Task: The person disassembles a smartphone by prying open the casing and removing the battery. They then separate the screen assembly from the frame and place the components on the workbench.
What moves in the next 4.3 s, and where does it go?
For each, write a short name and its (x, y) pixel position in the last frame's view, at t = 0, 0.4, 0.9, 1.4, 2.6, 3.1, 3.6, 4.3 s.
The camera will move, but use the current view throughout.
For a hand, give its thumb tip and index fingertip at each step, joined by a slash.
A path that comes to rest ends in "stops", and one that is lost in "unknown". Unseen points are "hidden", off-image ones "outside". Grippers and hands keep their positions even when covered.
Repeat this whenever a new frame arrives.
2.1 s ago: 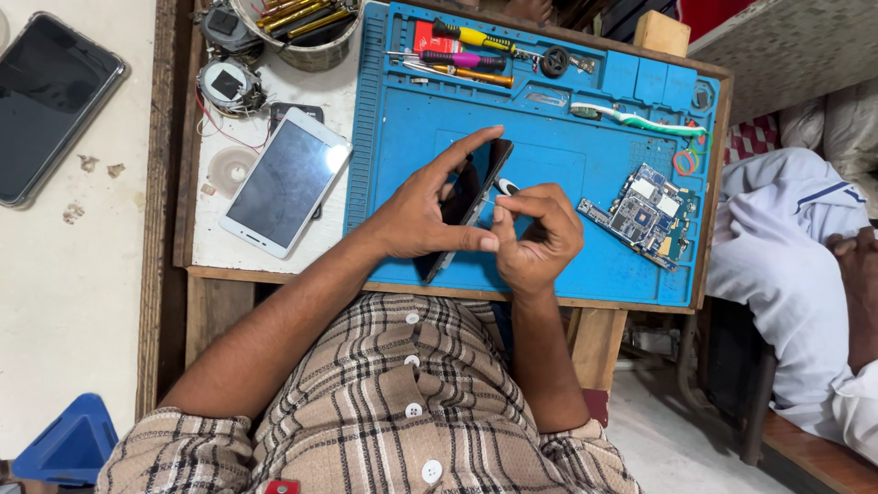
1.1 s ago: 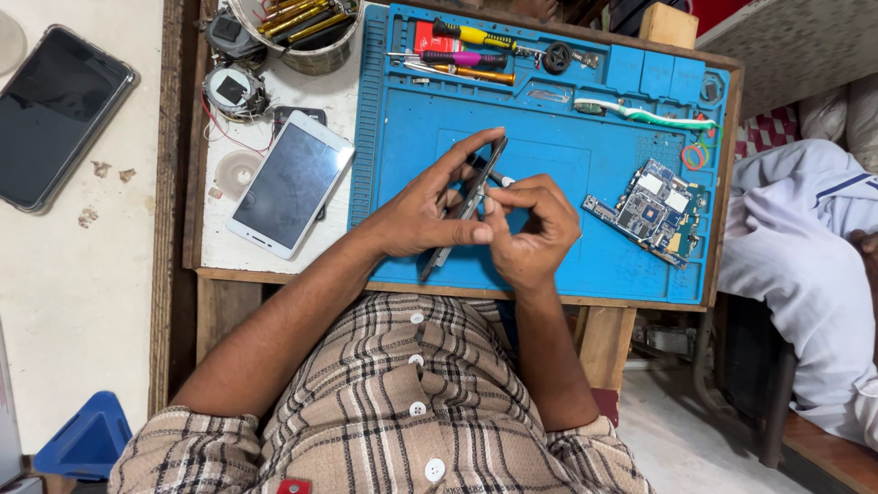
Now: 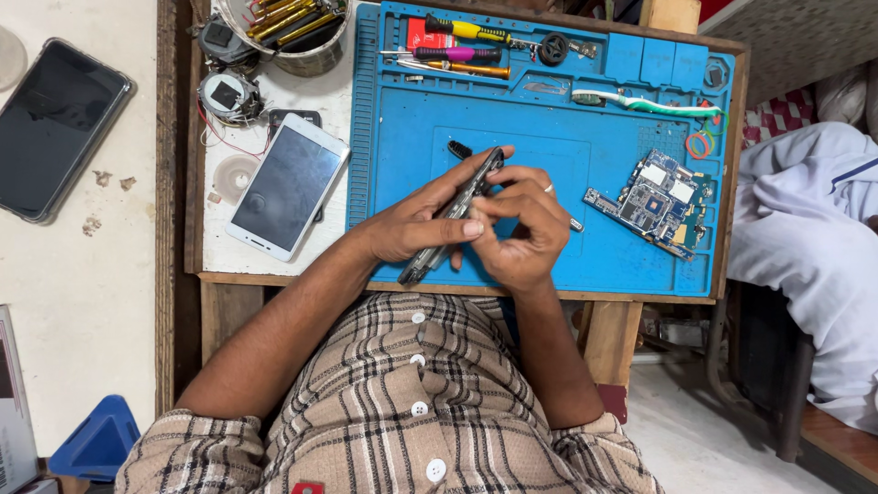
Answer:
left hand: (478, 225)/(500, 149) (478, 222)/(498, 149) (468, 225)/(494, 149) (448, 197)/(493, 169) (456, 236)/(488, 144) (457, 242)/(484, 144) (465, 241)/(488, 147) (465, 238)/(487, 146)
right hand: (470, 211)/(483, 205) (478, 195)/(486, 194) (475, 202)/(483, 199) (499, 178)/(503, 171) (487, 200)/(491, 191) (474, 208)/(477, 202) stops

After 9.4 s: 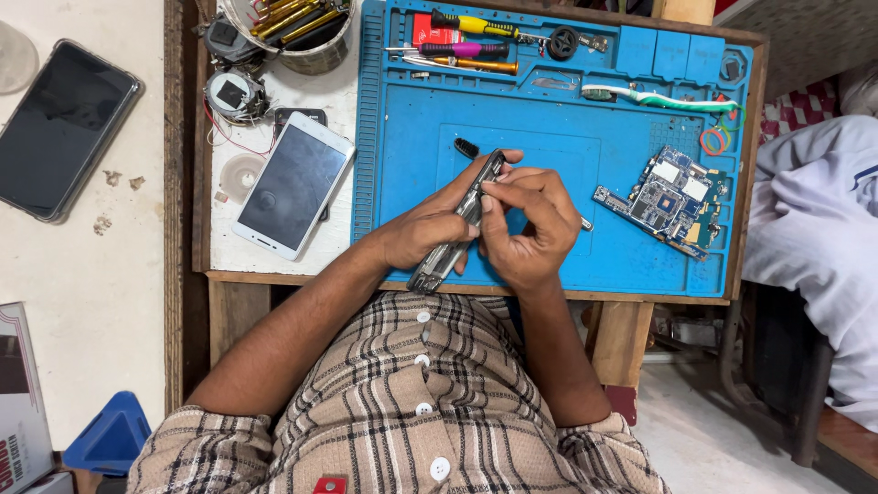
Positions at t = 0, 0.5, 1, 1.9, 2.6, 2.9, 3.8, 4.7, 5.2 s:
left hand: (470, 230)/(507, 146) (475, 230)/(509, 149) (468, 234)/(509, 151) (477, 238)/(508, 143) (479, 230)/(488, 124) (478, 228)/(488, 127) stops
right hand: (486, 195)/(489, 184) (490, 200)/(494, 194) (488, 202)/(494, 195) (503, 201)/(507, 195) (502, 202)/(506, 198) (494, 201)/(515, 197) (493, 207)/(515, 214) (493, 206)/(514, 214) (485, 214)/(501, 222)

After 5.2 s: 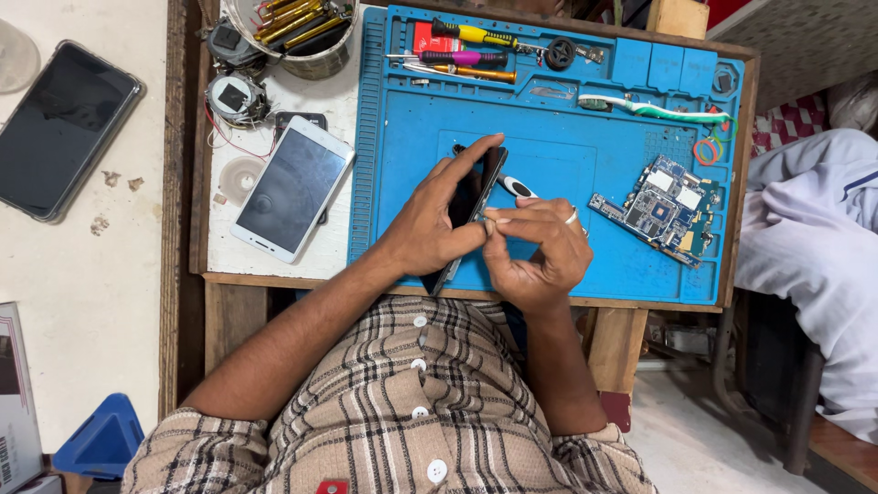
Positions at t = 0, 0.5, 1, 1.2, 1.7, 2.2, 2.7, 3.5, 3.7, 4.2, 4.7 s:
right hand: (487, 218)/(503, 225) (494, 205)/(510, 213) (511, 193)/(522, 191) (510, 195)/(518, 187) (485, 199)/(492, 191) (493, 208)/(492, 195) (486, 210)/(484, 200) (497, 209)/(503, 202) (499, 212)/(507, 205) (495, 211)/(499, 205) (501, 204)/(517, 191)

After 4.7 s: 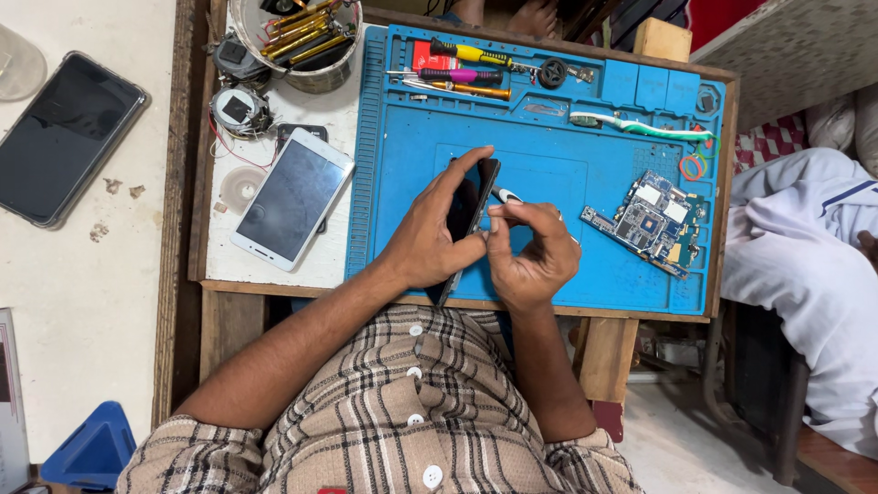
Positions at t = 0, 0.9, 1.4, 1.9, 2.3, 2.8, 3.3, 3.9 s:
left hand: (481, 239)/(484, 147) (482, 243)/(486, 150) (494, 237)/(483, 129) (487, 239)/(495, 136) (485, 235)/(493, 132) (470, 230)/(491, 133) (480, 237)/(503, 146) (478, 239)/(504, 147)
right hand: (495, 216)/(510, 203) (498, 223)/(526, 223) (490, 207)/(528, 171) (493, 200)/(511, 168) (512, 197)/(528, 187) (530, 194)/(543, 193) (512, 203)/(531, 196) (498, 214)/(513, 218)

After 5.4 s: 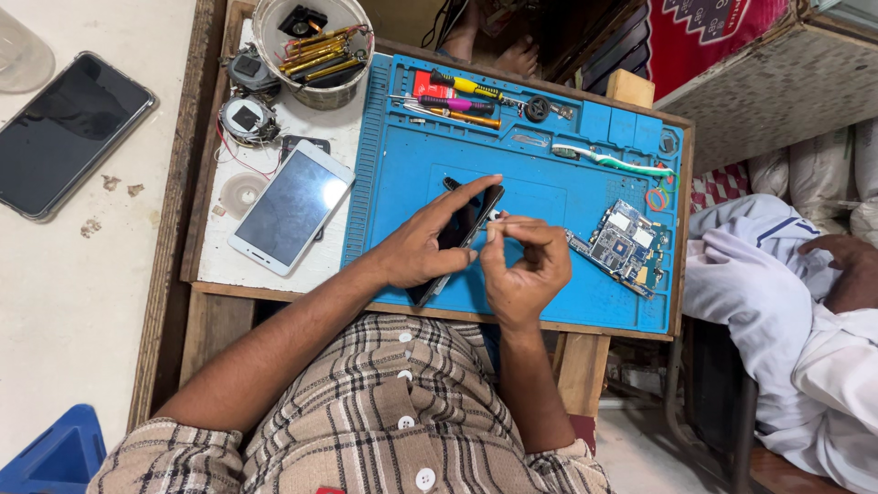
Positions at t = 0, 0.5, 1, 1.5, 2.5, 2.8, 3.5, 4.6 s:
right hand: (493, 230)/(511, 231) (479, 238)/(495, 245) (479, 231)/(495, 238) (490, 227)/(504, 233) (483, 221)/(497, 229) (478, 230)/(495, 239) (486, 235)/(506, 236) (472, 231)/(489, 230)

